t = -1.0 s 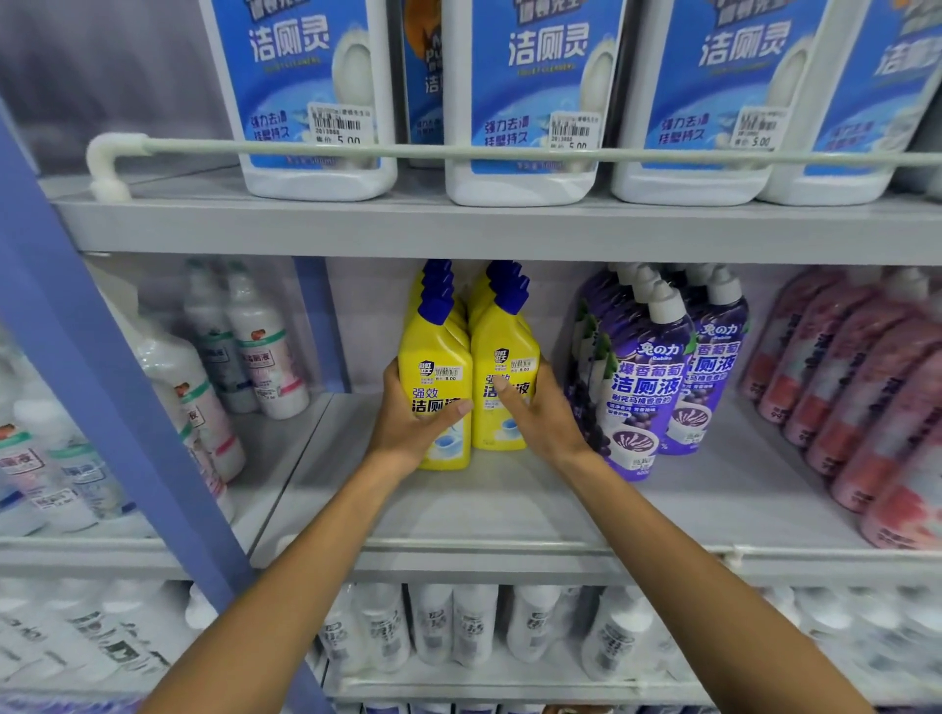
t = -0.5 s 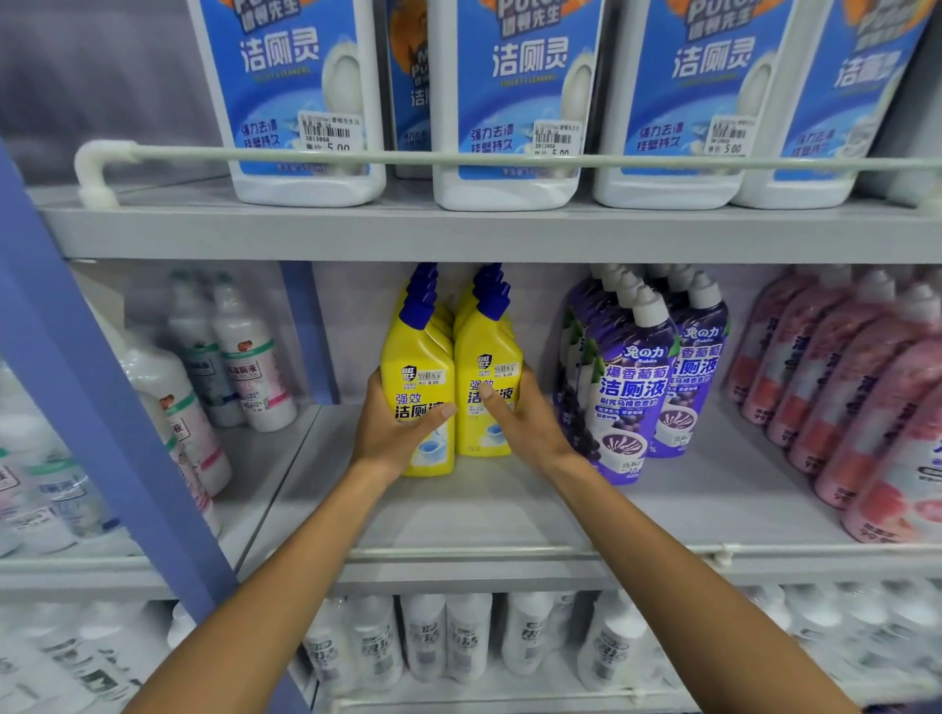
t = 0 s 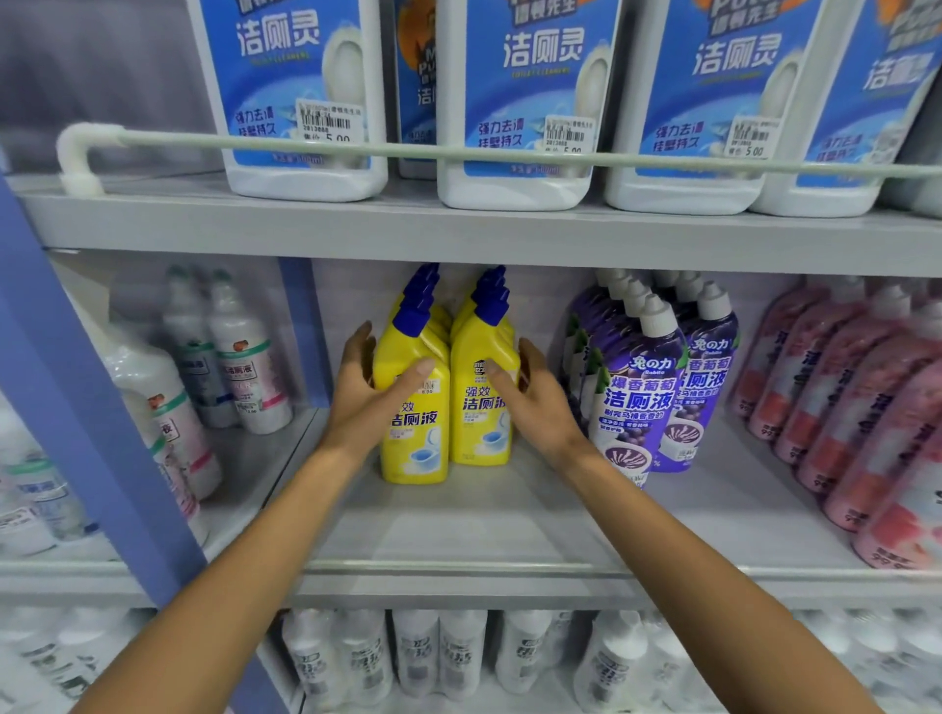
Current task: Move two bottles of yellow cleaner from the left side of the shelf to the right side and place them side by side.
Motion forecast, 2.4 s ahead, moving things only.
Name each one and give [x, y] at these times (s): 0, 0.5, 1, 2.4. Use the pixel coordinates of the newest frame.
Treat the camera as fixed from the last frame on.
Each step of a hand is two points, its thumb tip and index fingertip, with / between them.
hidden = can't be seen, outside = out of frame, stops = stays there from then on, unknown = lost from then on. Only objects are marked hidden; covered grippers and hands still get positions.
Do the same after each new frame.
left hand: [431, 366]/[382, 328] [369, 276]/[369, 288] [399, 304]/[410, 309] [438, 381]/[396, 332]
right hand: [486, 363]/[495, 354] [535, 306]/[520, 317] [493, 320]/[496, 340] [465, 378]/[516, 336]

